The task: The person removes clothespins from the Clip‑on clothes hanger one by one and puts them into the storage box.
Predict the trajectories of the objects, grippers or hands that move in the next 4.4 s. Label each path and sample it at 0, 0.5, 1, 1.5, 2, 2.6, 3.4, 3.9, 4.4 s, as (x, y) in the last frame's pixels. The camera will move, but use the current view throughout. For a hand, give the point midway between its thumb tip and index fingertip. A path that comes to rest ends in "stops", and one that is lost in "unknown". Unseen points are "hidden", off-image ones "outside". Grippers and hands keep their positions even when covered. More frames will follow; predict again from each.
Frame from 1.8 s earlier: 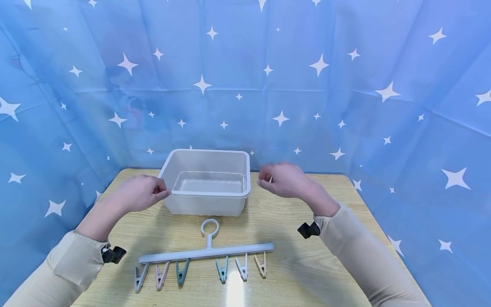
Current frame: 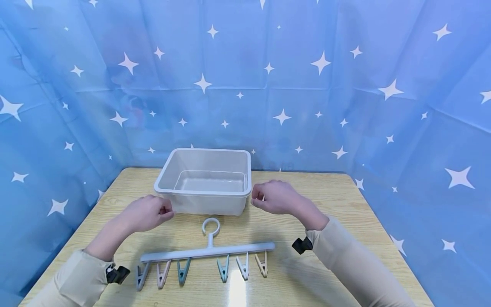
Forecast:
left hand: (177, 216) (177, 221) (181, 228) (185, 235) (187, 242) (189, 247) (192, 255) stops
right hand: (259, 202) (257, 208) (256, 214) (255, 221) (255, 225) (256, 232) (252, 244) (253, 251) (254, 249)

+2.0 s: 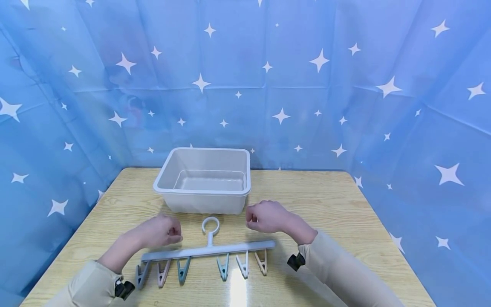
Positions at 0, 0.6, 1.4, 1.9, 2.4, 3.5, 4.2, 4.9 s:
pale blue clip hanger: (210, 251) (210, 251) (210, 251) (210, 250) (210, 250) (212, 247) (214, 244) (212, 233)
beige clothespin: (262, 264) (262, 264) (262, 264) (262, 264) (263, 264) (269, 260) (273, 257) (274, 246)
white clothespin: (244, 268) (244, 268) (244, 268) (244, 267) (244, 267) (250, 262) (253, 259) (252, 248)
left hand: (187, 241) (189, 246) (191, 254) (190, 255) (193, 255) (201, 254) (200, 249) (197, 238)
right hand: (254, 224) (255, 231) (252, 243) (253, 249) (253, 248) (259, 244) (262, 240) (261, 229)

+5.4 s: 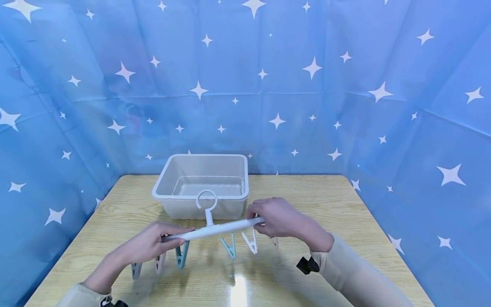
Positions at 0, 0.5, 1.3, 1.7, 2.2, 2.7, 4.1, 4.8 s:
pale blue clip hanger: (210, 230) (209, 224) (207, 216) (204, 209) (200, 203) (197, 197) (194, 193) (193, 190)
beige clothespin: (274, 241) (273, 234) (273, 221) (271, 210) (266, 198) (261, 185) (261, 185) (261, 177)
white clothespin: (251, 243) (250, 235) (249, 222) (247, 213) (244, 205) (241, 198) (239, 195) (237, 190)
left hand: (195, 237) (194, 231) (190, 223) (188, 219) (185, 213) (180, 208) (179, 206) (178, 203)
right hand: (259, 224) (258, 218) (260, 203) (262, 189) (265, 180) (264, 185) (262, 178) (262, 168)

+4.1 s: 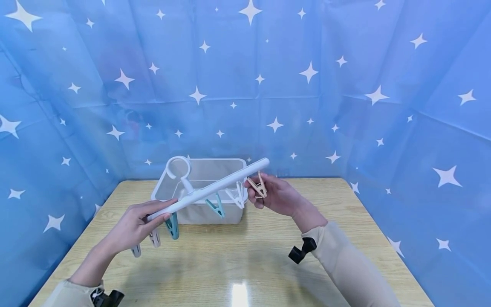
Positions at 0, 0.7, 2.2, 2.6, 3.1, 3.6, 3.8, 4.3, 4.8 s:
pale blue clip hanger: (193, 197) (191, 194) (188, 191) (183, 185) stops
beige clothespin: (259, 188) (258, 180) (255, 167) (252, 164) (248, 165) (246, 165) (243, 167) (239, 169) (237, 172)
white clothespin: (237, 198) (236, 194) (231, 186) (226, 179) stops
left hand: (177, 209) (176, 207) (172, 205) (168, 202) stops
right hand: (260, 180) (260, 171) (258, 165) (256, 166) (250, 167) (248, 167) (246, 168) (242, 172) (240, 174)

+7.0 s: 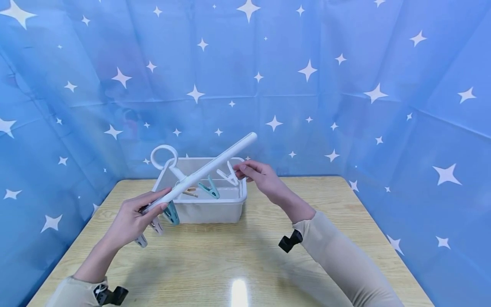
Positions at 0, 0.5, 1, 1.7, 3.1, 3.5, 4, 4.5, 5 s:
white clothespin: (229, 176) (229, 176) (232, 176) (235, 177) (242, 173) (241, 173) (244, 170) (243, 165) (240, 162)

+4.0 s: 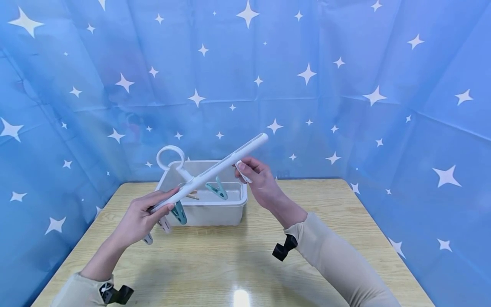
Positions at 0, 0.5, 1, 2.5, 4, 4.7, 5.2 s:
pale blue clip hanger: (193, 183) (194, 184) (192, 183) (185, 181) stops
white clothespin: (242, 172) (242, 167) (239, 164) (238, 160) (231, 161) (231, 164) (231, 166)
left hand: (180, 198) (180, 200) (178, 199) (171, 197) stops

